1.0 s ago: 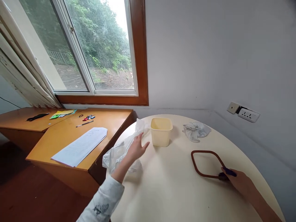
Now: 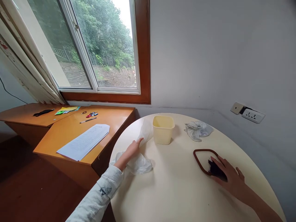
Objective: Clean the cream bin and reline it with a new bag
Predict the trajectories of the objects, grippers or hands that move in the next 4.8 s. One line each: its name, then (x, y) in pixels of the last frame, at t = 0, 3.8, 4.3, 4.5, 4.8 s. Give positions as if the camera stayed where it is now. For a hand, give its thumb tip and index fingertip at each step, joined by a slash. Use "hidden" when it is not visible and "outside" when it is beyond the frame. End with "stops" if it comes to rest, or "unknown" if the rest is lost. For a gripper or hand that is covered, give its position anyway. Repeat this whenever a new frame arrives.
cream plastic bin: (163, 129) (178, 166) (178, 169) stops
dark purple cloth: (217, 170) (235, 173) stops
large white plastic bag: (138, 155) hidden hidden (188, 147) (187, 149)
left hand: (138, 149)/(143, 138) (173, 153)/(171, 146) (163, 117)/(167, 127) (173, 118)/(174, 126) (172, 131)/(174, 127)

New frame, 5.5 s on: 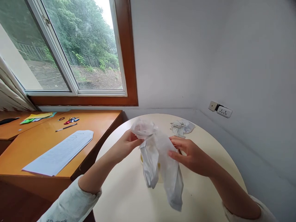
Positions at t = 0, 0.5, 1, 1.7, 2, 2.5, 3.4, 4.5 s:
large white plastic bag: (160, 154) (162, 145) (158, 157) (158, 166) (156, 165) (158, 163) (158, 175) (158, 179)
left hand: (148, 138)/(151, 129) (153, 155)/(151, 141) unknown
right hand: (169, 152)/(165, 150) (168, 136)/(163, 136) (190, 131)/(185, 132) (188, 151)/(184, 146) (183, 144)/(180, 137) (172, 138)/(170, 140) (170, 146)/(169, 144) (166, 183)/(175, 145)

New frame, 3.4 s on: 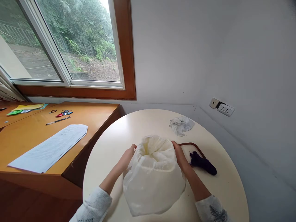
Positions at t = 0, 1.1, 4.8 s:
cream plastic bin: (156, 165) (156, 169) (161, 171)
large white plastic bag: (154, 175) (155, 181) (159, 186)
left hand: (140, 155)/(139, 151) (150, 184)/(147, 149) (162, 182)/(160, 190)
right hand: (169, 145)/(167, 143) (163, 188)/(175, 145) unknown

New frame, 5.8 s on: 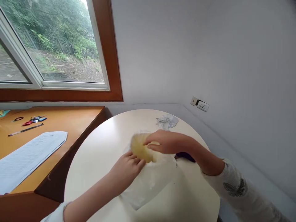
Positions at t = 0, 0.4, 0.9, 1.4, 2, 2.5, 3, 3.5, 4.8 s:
cream plastic bin: (145, 158) (143, 153) (142, 151) (142, 151) (142, 151) (142, 151) (142, 151) (141, 152) (139, 155)
brown square bin rim: (177, 148) (177, 148) (177, 148) (177, 148) (177, 151) (177, 134) (160, 133) (164, 135) (165, 138)
dark purple cloth: (185, 157) (187, 153) (185, 151) (194, 141) (189, 148) stops
large white plastic bag: (147, 174) (144, 165) (144, 162) (144, 162) (144, 162) (144, 162) (144, 162) (143, 165) (140, 171)
left hand: (141, 163)/(141, 168) (134, 154)/(134, 158) (130, 155)/(135, 137) (145, 162)/(143, 153) (137, 161)/(134, 149) (125, 160)/(124, 145) (135, 170)/(143, 157) (140, 154)/(141, 157) (142, 154)/(144, 134)
right hand: (150, 148)/(150, 152) (182, 143)/(177, 140) (187, 155)/(185, 154) (195, 143)/(193, 140) (181, 161)/(181, 162) (181, 149)/(180, 146) (165, 154)/(163, 152) (168, 155)/(166, 153) (170, 158)/(168, 155)

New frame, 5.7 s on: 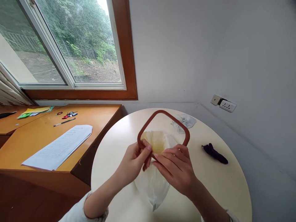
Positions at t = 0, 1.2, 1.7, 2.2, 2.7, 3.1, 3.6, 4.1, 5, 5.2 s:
brown square bin rim: (164, 136) (153, 145) (153, 145) (154, 144) (154, 145) (154, 138) (159, 140) (158, 153) (152, 142) (154, 144)
left hand: (152, 143)/(149, 153) (143, 135)/(144, 130) (143, 134)/(145, 130) (143, 136)/(145, 130) (143, 136)/(146, 132) (139, 130)/(139, 124) (150, 147)/(142, 150) (141, 136)/(144, 136) (141, 146)/(139, 136) (143, 149)/(140, 138)
right hand: (159, 162)/(156, 159) (164, 161)/(163, 160) (164, 160)/(163, 159) (164, 161)/(163, 160) (163, 161)/(162, 160) (172, 152)/(169, 146) (175, 145)/(183, 129) (169, 137)/(165, 123) (168, 132)/(165, 124) (169, 131)/(165, 125)

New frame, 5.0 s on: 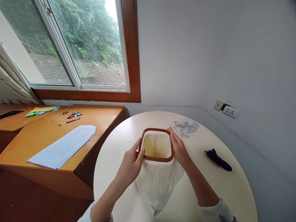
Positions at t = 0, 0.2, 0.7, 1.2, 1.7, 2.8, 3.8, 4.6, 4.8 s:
brown square bin rim: (156, 145) (158, 146) (159, 147) (159, 147) (159, 147) (159, 150) (159, 154) stops
left hand: (146, 148)/(143, 138) (147, 150)/(144, 140) (147, 153)/(146, 143) (147, 153)/(145, 141) (148, 153)/(150, 140) (148, 149)/(153, 137) (152, 148)/(156, 139) (146, 151)/(153, 139) (146, 151)/(153, 138)
right hand: (172, 135)/(169, 127) (173, 134)/(168, 128) (172, 134)/(167, 130) (169, 134)/(167, 130) (169, 134)/(165, 129) (169, 137)/(163, 137) (166, 139)/(162, 143) (166, 153)/(161, 140) (170, 154)/(160, 143)

